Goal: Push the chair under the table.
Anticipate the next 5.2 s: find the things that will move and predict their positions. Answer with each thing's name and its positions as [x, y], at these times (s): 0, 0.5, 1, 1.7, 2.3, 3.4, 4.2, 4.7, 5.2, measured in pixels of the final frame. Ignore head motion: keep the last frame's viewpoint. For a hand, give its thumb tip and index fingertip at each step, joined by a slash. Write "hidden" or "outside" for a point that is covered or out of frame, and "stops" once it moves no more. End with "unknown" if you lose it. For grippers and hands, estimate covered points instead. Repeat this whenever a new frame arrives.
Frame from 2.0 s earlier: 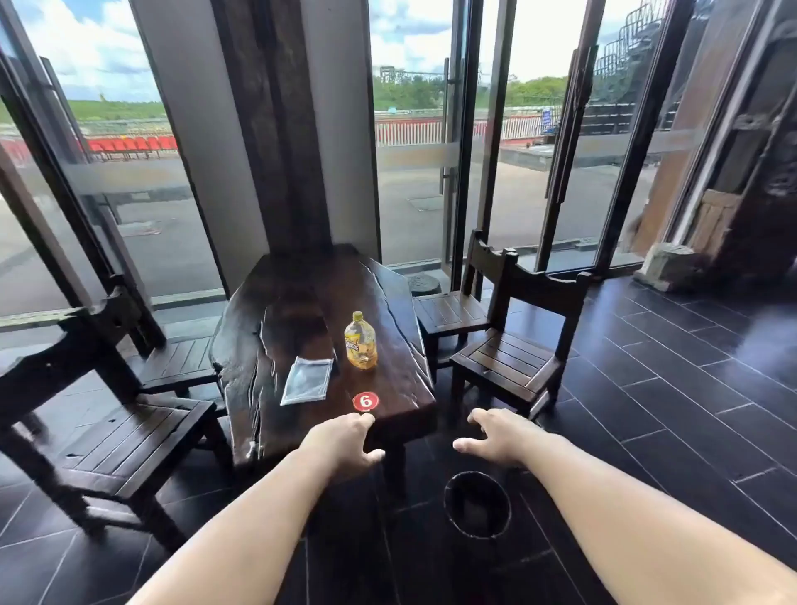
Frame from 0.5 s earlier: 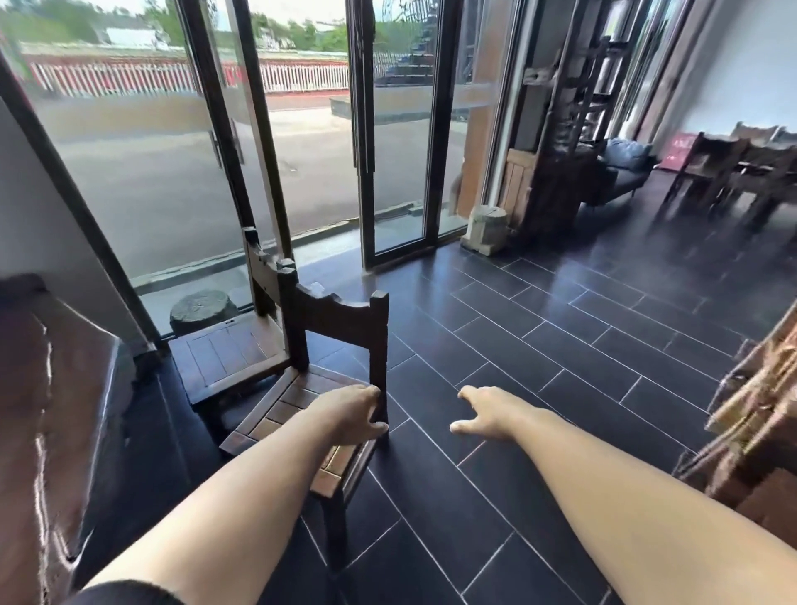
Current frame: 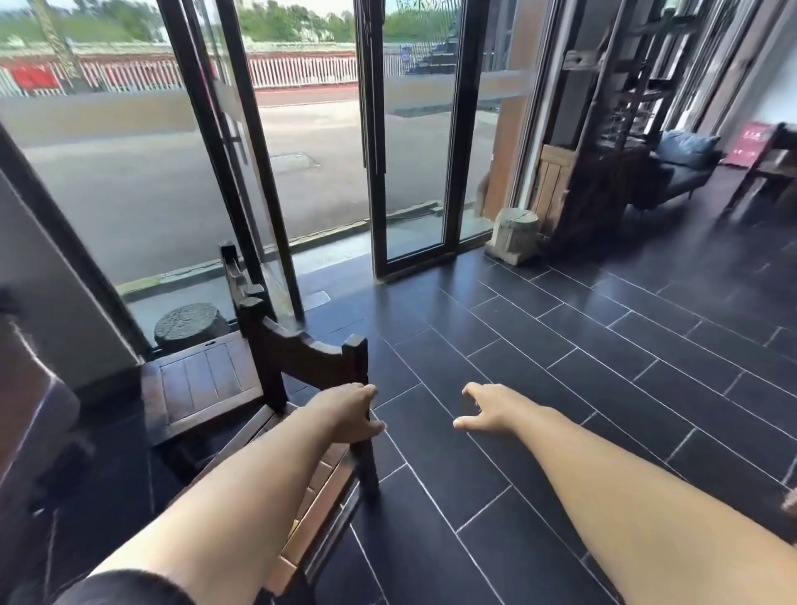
wooden chair: [284, 405] [284, 405] [284, 405] [284, 405] [284, 405] [284, 405] [291, 460] stops
left hand: [384, 424]/[372, 398] [425, 328]/[410, 314] [392, 269]/[379, 265] [338, 250]/[319, 255] [289, 274]/[265, 289] [313, 307]/[306, 330] [314, 333]/[320, 357] [313, 343]/[326, 356] [312, 341]/[326, 354]
right hand: [453, 424]/[468, 400] [471, 321]/[476, 309] [428, 261]/[429, 255] [359, 228]/[352, 225] [293, 260]/[278, 262] [287, 300]/[266, 318] [296, 334]/[271, 348] [300, 334]/[277, 344] [300, 337]/[278, 343]

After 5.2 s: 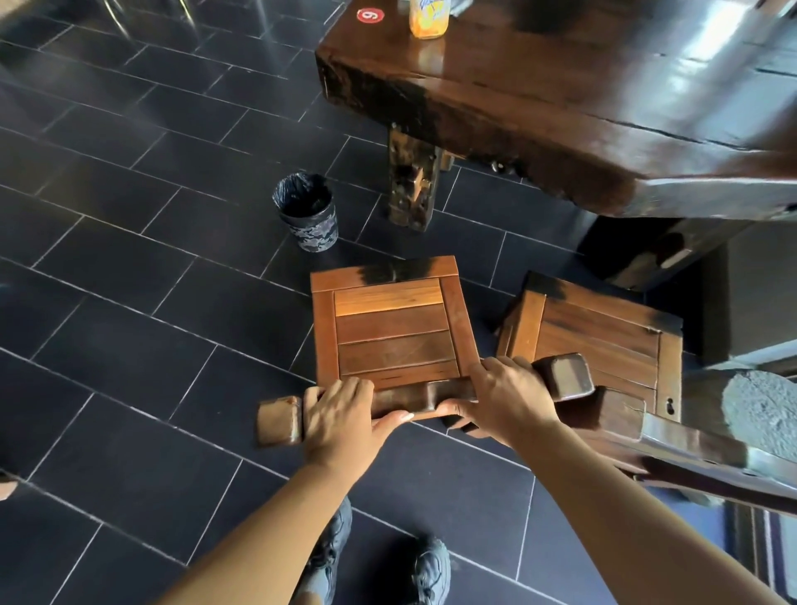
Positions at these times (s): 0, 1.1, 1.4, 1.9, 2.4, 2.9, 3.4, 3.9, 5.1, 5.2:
wooden chair: [394, 352] [397, 323] [402, 321] [418, 311] [408, 312] [406, 326] [403, 354] [423, 308] [446, 255] [447, 251]
left hand: [407, 410]/[365, 407] [398, 379]/[363, 367] [401, 374]/[367, 360] [404, 355]/[372, 339] [405, 355]/[376, 334] [405, 355]/[377, 319] [407, 354]/[377, 317] [422, 308]/[389, 281] [446, 244]/[413, 229] [447, 239]/[415, 224]
right hand: [439, 404]/[475, 380] [432, 385]/[473, 378] [433, 380]/[472, 375] [433, 363]/[473, 370] [429, 366]/[471, 362] [419, 360]/[465, 357] [421, 367]/[471, 354] [436, 317]/[480, 307] [459, 248]/[499, 253] [461, 243]/[501, 248]

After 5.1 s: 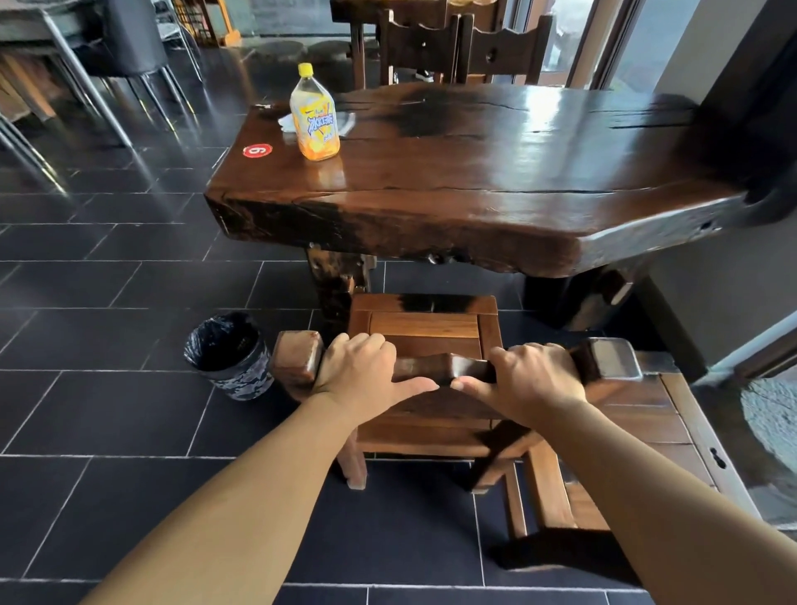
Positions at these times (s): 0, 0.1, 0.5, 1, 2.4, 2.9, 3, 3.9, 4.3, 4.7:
wooden chair: [426, 380] [425, 376] [421, 361] [420, 356] [416, 363] stops
left hand: [433, 380]/[380, 368] [432, 372]/[380, 360] [425, 343]/[377, 335] [424, 338]/[375, 333] outside/[542, 587] outside outside outside outside outside
right hand: [455, 384]/[494, 365] [454, 374]/[493, 358] [445, 345]/[484, 335] [443, 339]/[486, 334] outside outside outside outside outside outside

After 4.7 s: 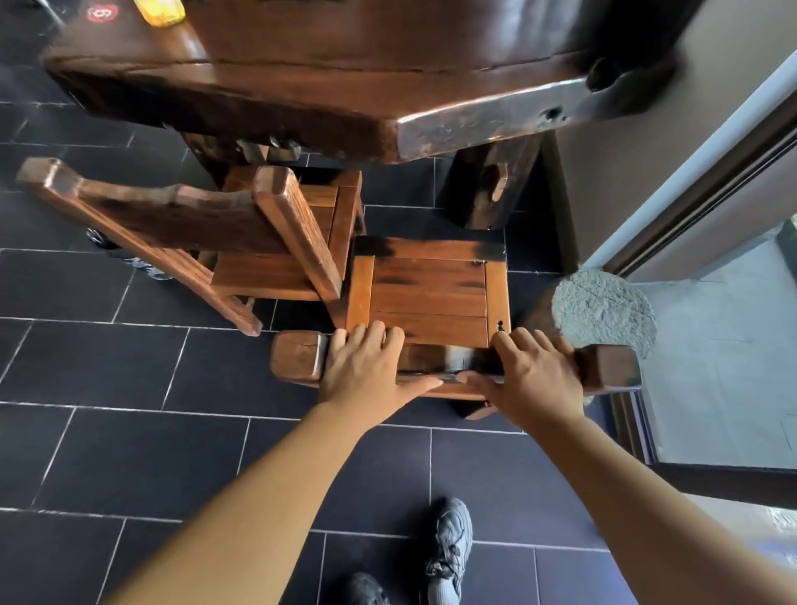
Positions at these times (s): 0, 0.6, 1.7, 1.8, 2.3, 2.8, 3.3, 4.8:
wooden chair: [430, 327] [430, 307] [427, 267] [427, 264] [429, 249] [430, 248] [413, 244] [413, 244]
left hand: [438, 374]/[392, 336] [439, 331]/[400, 303] [428, 249]/[392, 232] [429, 242]/[393, 225] [431, 219]/[395, 202] [427, 216]/[395, 199] [419, 234]/[396, 190] outside
right hand: [463, 374]/[505, 358] [463, 337]/[498, 326] [449, 250]/[476, 243] [449, 246]/[477, 238] [448, 219]/[474, 216] [445, 217]/[475, 212] [463, 237]/[472, 198] outside

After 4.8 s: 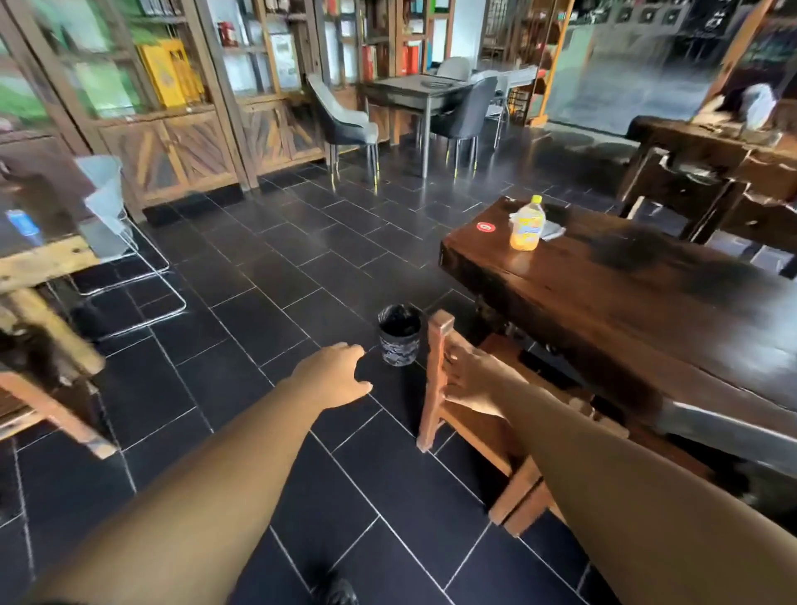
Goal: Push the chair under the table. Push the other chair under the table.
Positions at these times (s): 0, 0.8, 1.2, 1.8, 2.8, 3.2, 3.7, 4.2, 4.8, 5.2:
left hand: [371, 381]/[361, 352] [308, 260]/[305, 245] [326, 208]/[322, 199] [331, 171]/[332, 165] [407, 134]/[411, 132] [438, 133]/[443, 131] [473, 123]/[480, 124] [522, 125]/[530, 125] [571, 130]/[579, 131] [605, 125]/[616, 127]
right hand: [441, 396]/[448, 338] [344, 261]/[353, 250] [355, 210]/[362, 202] [357, 173]/[367, 168] [422, 144]/[434, 144] [449, 143]/[462, 144] [480, 132]/[493, 135] [528, 135]/[539, 139] [575, 132]/[583, 142] [605, 131]/[613, 139]

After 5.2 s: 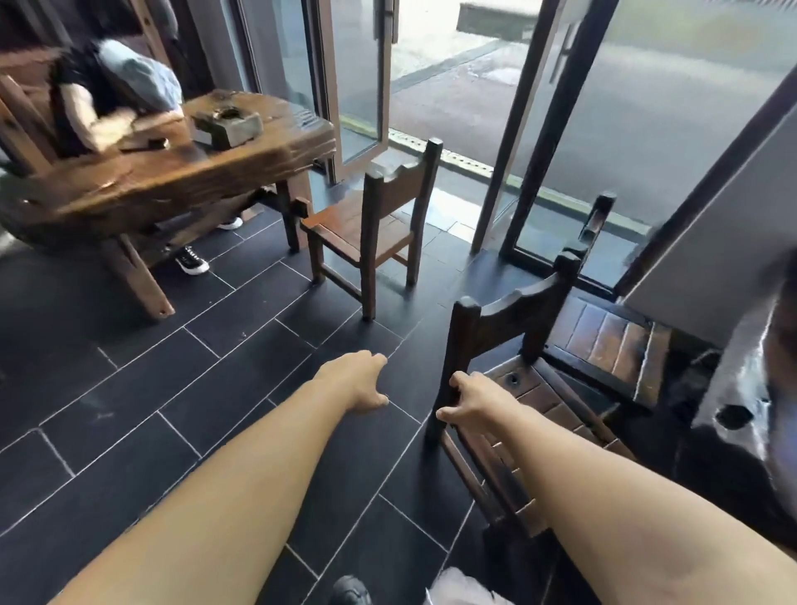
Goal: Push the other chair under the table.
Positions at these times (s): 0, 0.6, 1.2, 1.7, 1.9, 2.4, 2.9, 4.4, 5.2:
wooden chair: [523, 393] [523, 393] [523, 393] [523, 393] [523, 393] [523, 393] [526, 370] [550, 388] [557, 390]
left hand: [387, 395]/[381, 362] [396, 257]/[394, 241] [463, 207]/[469, 199] [501, 205]/[519, 204] [523, 214]/[542, 218] [543, 257]/[561, 266] [527, 273]/[550, 293] [541, 305]/[545, 303] [545, 309]/[554, 308]
right hand: [436, 412]/[455, 394] [430, 263]/[447, 255] [486, 227]/[505, 235] [508, 228]/[527, 242] [522, 242]/[544, 258] [529, 278]/[539, 306] [517, 286]/[504, 310] [533, 316]/[521, 342] [540, 323]/[529, 352]

